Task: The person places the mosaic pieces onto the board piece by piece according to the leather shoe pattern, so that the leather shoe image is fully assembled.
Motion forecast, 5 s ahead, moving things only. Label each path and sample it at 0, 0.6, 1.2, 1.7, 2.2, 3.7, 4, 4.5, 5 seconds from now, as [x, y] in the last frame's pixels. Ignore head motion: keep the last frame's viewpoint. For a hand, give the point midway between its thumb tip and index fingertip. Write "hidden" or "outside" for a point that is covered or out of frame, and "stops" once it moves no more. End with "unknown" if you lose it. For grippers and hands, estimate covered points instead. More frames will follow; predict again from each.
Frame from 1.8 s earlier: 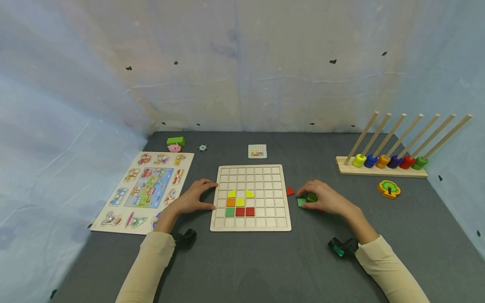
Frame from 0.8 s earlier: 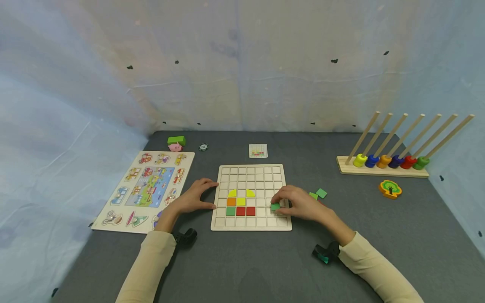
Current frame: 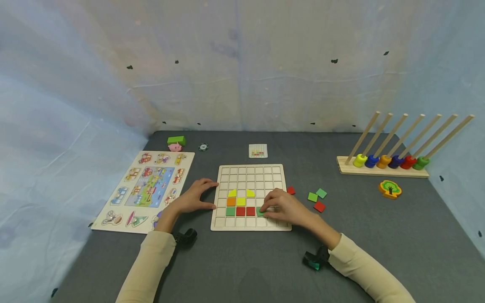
lime green square tile: [313, 197] [313, 197] [313, 197] [313, 196] [312, 196] [271, 211] stops
right hand: [260, 216] [267, 204] [297, 195] [305, 196] [306, 197] [271, 216] [273, 212] [292, 197] [308, 192]

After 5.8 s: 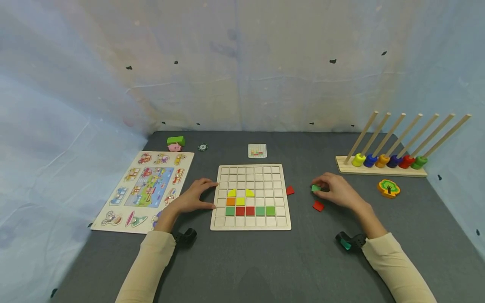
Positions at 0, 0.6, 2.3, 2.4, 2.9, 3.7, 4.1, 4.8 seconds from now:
green square tile: [315, 189] [286, 194] [251, 202] stops
right hand: [310, 189] [281, 195] [247, 207] [247, 206] [251, 200] [297, 193] [307, 200] [310, 203]

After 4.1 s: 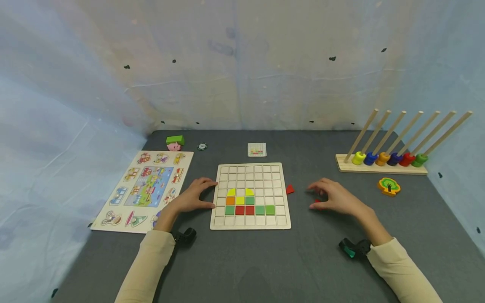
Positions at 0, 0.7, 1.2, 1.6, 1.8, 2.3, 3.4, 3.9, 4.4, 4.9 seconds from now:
red square tile: [318, 203] [317, 202] [292, 195] [269, 198] [264, 200] [260, 201] stops
red slanted tile: [289, 189] [289, 189] hidden hidden hidden hidden [289, 190] [295, 189] [284, 192] [270, 200]
right hand: [306, 199] [310, 202] [285, 197] [263, 200] [259, 203] [258, 204] [285, 190] [289, 191] [278, 191] [266, 197]

